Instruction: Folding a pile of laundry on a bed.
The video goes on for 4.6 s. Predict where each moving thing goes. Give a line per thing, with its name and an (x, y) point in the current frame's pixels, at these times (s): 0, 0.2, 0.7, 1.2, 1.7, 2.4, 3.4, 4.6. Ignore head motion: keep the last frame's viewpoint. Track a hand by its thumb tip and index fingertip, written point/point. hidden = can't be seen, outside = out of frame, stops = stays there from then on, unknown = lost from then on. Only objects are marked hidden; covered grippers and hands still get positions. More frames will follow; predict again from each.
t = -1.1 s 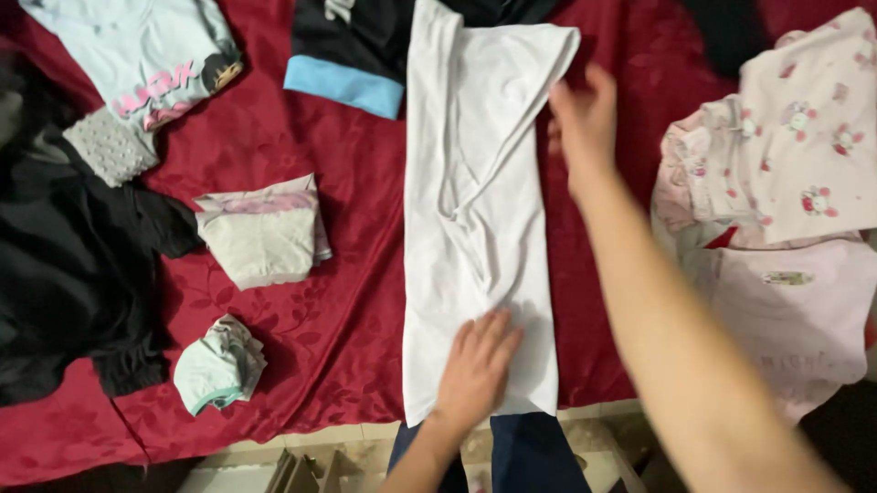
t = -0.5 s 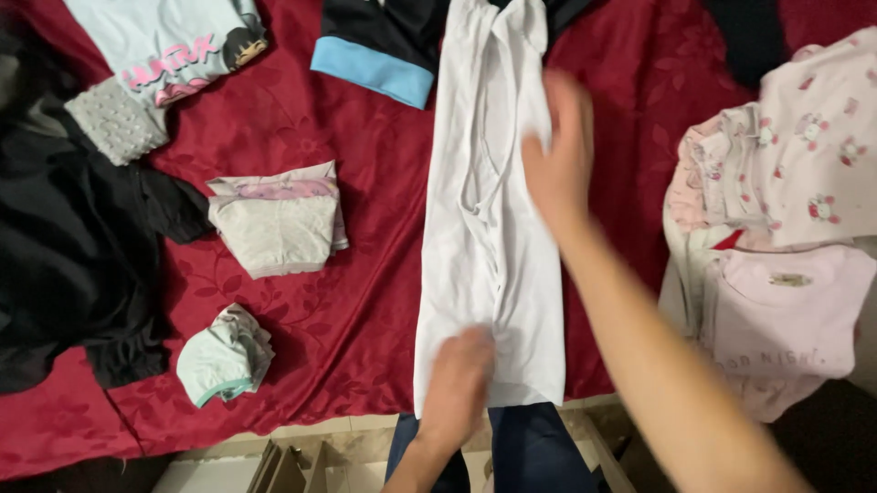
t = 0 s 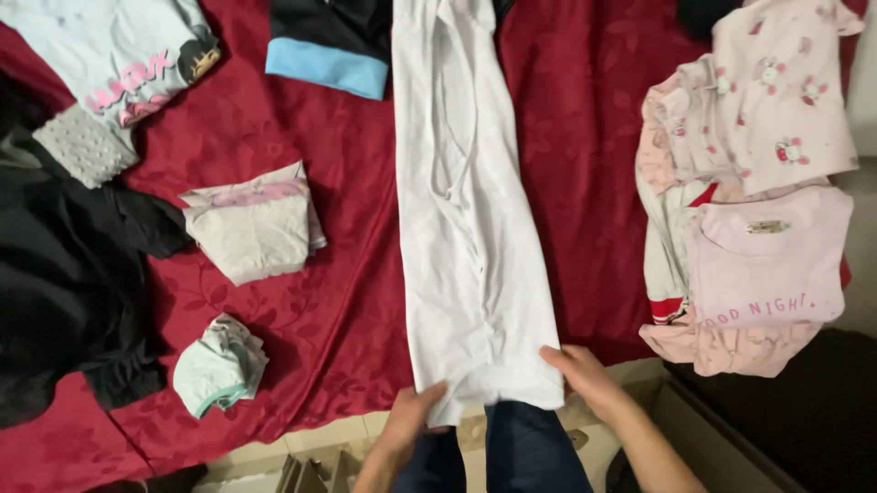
white tank top: (469, 212) (461, 196) (469, 176) (479, 213) (452, 138) (523, 203) (449, 267) (432, 287)
left hand: (439, 380)/(442, 387) (408, 344)/(434, 337) (429, 303)/(426, 309) (406, 306)/(423, 314) (445, 214)/(429, 174) (494, 211)/(505, 165) (394, 271)/(417, 250) (385, 246)/(397, 245)
right hand: (544, 346)/(542, 353) (573, 304)/(546, 298) (545, 282)/(543, 281) (585, 283)/(582, 275) (571, 200)/(570, 184) (579, 247)/(561, 237) (456, 295)/(470, 260) (468, 354)/(463, 345)

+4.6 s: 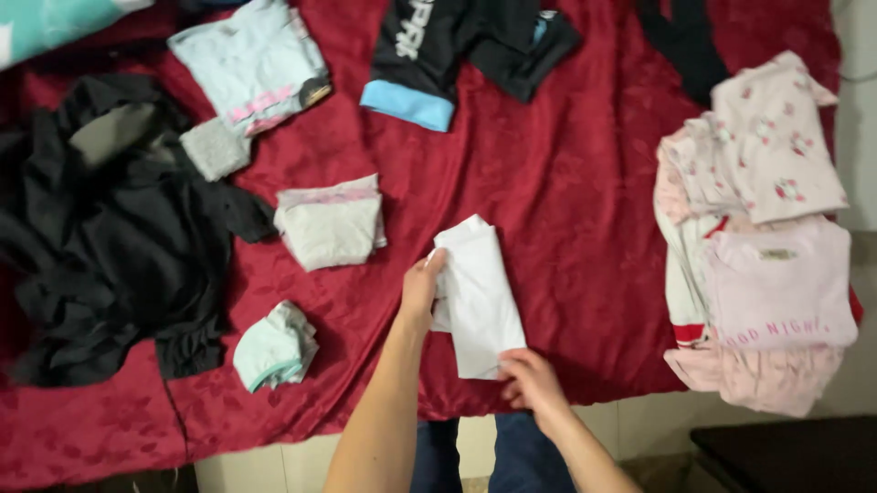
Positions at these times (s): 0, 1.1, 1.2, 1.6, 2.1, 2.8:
white tank top: (477, 297) (418, 349) (407, 357) (382, 318) (392, 323) (378, 284)
left hand: (441, 255)/(447, 258) (409, 370)/(402, 346) (398, 380)/(389, 354) (342, 366)/(346, 335) (355, 339)/(368, 313) (365, 312)/(368, 300)
right hand: (506, 364)/(500, 357) (433, 352)/(431, 327) (423, 358)/(419, 333) (398, 326)/(392, 294) (393, 314)/(370, 298) (330, 230)/(325, 191)

